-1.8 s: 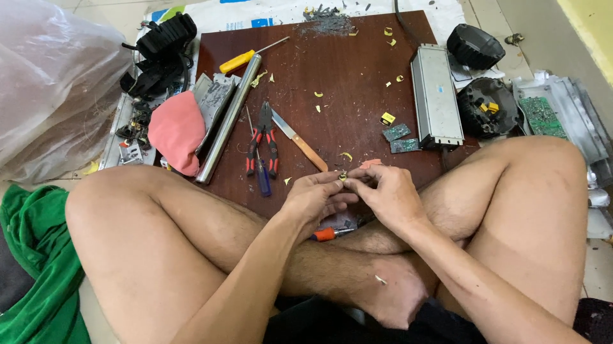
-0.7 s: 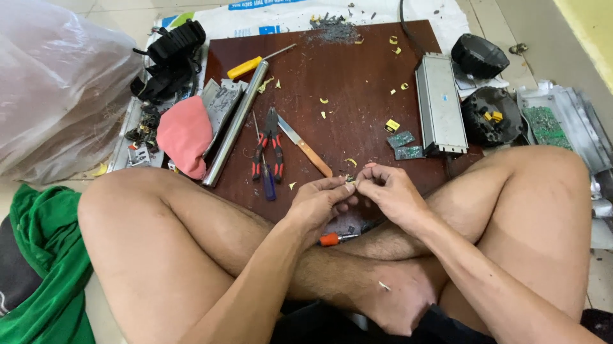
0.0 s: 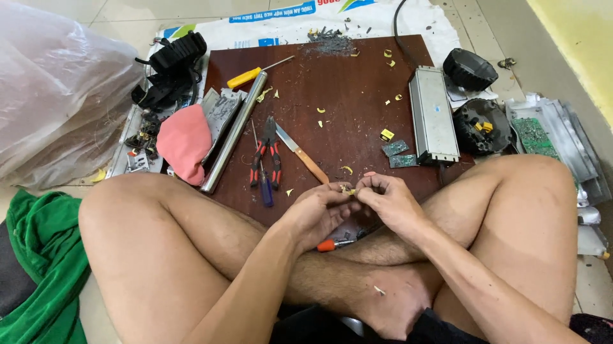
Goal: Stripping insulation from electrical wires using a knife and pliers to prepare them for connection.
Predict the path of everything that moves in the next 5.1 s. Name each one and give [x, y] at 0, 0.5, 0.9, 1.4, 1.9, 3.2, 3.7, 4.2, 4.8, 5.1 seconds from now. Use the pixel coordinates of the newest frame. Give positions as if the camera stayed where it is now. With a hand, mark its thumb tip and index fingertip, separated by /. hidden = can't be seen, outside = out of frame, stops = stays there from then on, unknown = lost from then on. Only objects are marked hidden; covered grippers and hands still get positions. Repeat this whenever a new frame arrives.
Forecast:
small yellow transformer coil: [345, 191] [347, 190] [351, 199] [345, 195] [349, 197] [336, 195] [342, 198] [334, 201] [341, 194] [338, 196]
strip of yellow insulation tape: [351, 192] [356, 189] [355, 200] [349, 193] [351, 194] [345, 185] [348, 187] [374, 158] [393, 112] [393, 112]
left hand: [348, 194]/[351, 185] [351, 193]/[343, 188] [351, 205]/[354, 198] [344, 202]/[344, 195] [348, 205]/[353, 196] [340, 196]/[341, 198] [343, 198]/[342, 199] [338, 197]/[340, 201] [344, 201]/[338, 187] [331, 191]/[341, 185]
right hand: [358, 195]/[355, 200] [361, 188]/[359, 192] [364, 179]/[362, 182] [349, 199]/[347, 192] [352, 190]/[352, 187] [352, 195]/[354, 176] [349, 194]/[348, 194] [367, 168]/[367, 169] [348, 192]/[350, 200] [354, 187]/[356, 198]

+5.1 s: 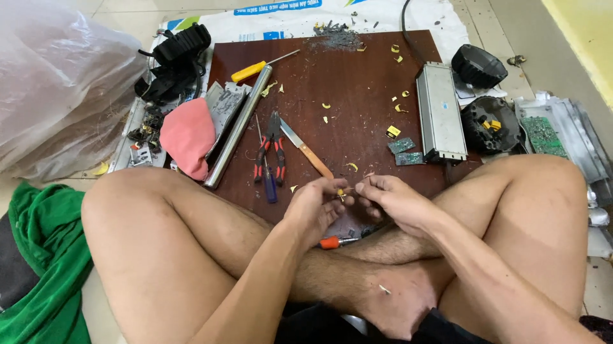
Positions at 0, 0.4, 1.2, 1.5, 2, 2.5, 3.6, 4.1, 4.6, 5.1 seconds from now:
small yellow transformer coil: [342, 193] [342, 181] [352, 190] [340, 179] [305, 170] [330, 184] [330, 182] [334, 187] [326, 185] [316, 177]
thin copper wire: [352, 189] [364, 173] [371, 178] [367, 177] [380, 161] [348, 201] [348, 164] [345, 179] [356, 174] [367, 162]
left hand: [335, 188]/[345, 182] [327, 183]/[333, 179] [358, 194]/[354, 188] [339, 174]/[338, 180] [299, 166]/[306, 167] [323, 182]/[328, 182] [323, 182]/[325, 181] [327, 186]/[326, 188] [318, 182]/[326, 190] [313, 181]/[313, 181]
right hand: [358, 184]/[360, 196] [379, 170]/[380, 175] [405, 160]/[404, 163] [420, 151]/[422, 159] [491, 127]/[494, 128] [344, 185]/[339, 193] [359, 155]/[389, 118] [349, 177]/[348, 186] [364, 167]/[361, 176] [378, 156]/[375, 162]

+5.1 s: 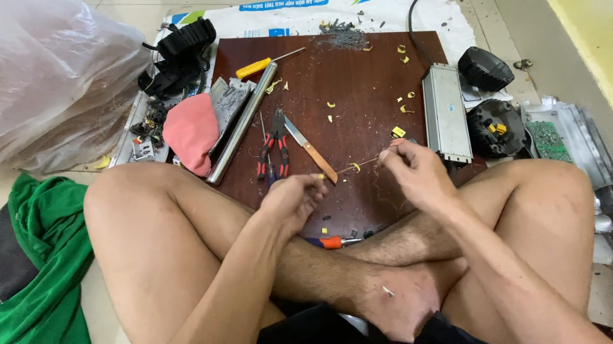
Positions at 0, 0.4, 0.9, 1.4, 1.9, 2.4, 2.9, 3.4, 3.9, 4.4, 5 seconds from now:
small yellow transformer coil: [322, 177] [328, 175] [334, 177] [340, 184] [346, 189] [338, 183] [326, 178] [334, 181] [350, 183] [342, 182] [321, 172]
thin copper wire: [374, 162] [346, 187] [348, 198] [354, 180] [362, 178] [360, 169] [364, 178] [372, 174] stops
left hand: [318, 180]/[318, 180] [322, 175]/[326, 169] [334, 184]/[331, 176] [335, 181]/[338, 187] [339, 185]/[344, 193] [333, 179]/[334, 185] [323, 171]/[321, 177] [352, 199]/[344, 171] [362, 197]/[352, 174] [343, 183]/[342, 183] [314, 171]/[316, 169]
right hand: [385, 157]/[381, 163] [349, 189]/[341, 170] [343, 184]/[340, 189] [361, 167]/[356, 174] [378, 152]/[376, 151] [353, 191]/[352, 191] [360, 172]/[359, 185] [386, 152]/[385, 160] [368, 154]/[365, 164] [388, 159]/[390, 167] [405, 161]/[405, 168]

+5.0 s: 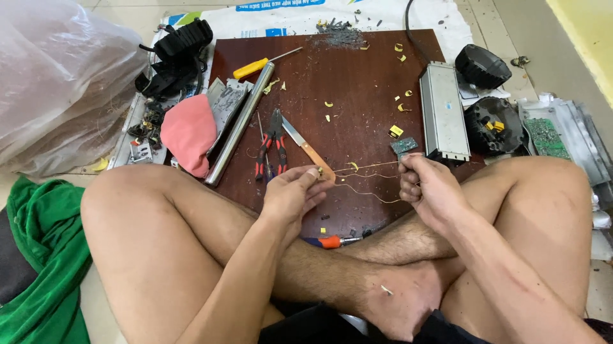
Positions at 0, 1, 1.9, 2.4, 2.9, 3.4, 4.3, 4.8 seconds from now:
wooden-handled knife: [306, 147] [306, 147] [306, 147] [306, 147] [306, 147] [306, 147] [304, 163] [299, 157]
small yellow transformer coil: [319, 172] hidden [335, 211] [334, 206] [363, 168] [361, 186] [358, 181] [354, 179]
thin copper wire: [369, 178] [392, 163] [140, 105] hidden hidden hidden hidden hidden
left hand: [312, 171]/[315, 169] [339, 210]/[337, 191] [146, 94]/[151, 95] [309, 170]/[312, 170] [326, 193]/[328, 192] [263, 144]/[256, 144] [308, 162]/[296, 150] [314, 155]/[307, 156]
right hand: [403, 161]/[404, 168] [424, 151]/[419, 149] [366, 174]/[365, 180] [335, 213]/[338, 203] [369, 170]/[367, 169] [356, 192]/[363, 190] [360, 187]/[361, 178] [355, 191]/[362, 178]

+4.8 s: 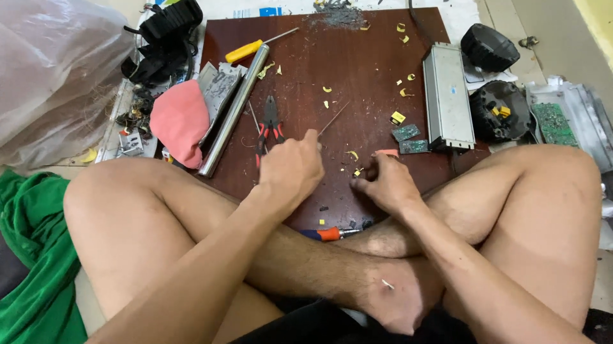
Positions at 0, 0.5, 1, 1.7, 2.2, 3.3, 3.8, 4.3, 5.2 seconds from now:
wooden-handled knife: [299, 153] [324, 180] [307, 191] [307, 194] [307, 196] [302, 203] [307, 200] [307, 202] [310, 206]
left hand: [315, 150]/[308, 150] [339, 177]/[335, 179] [338, 184]/[340, 188] [337, 187]/[338, 195] [337, 187]/[340, 195] [333, 191]/[337, 197] [340, 190]/[342, 193] [337, 189]/[343, 195] [342, 193]/[344, 199]

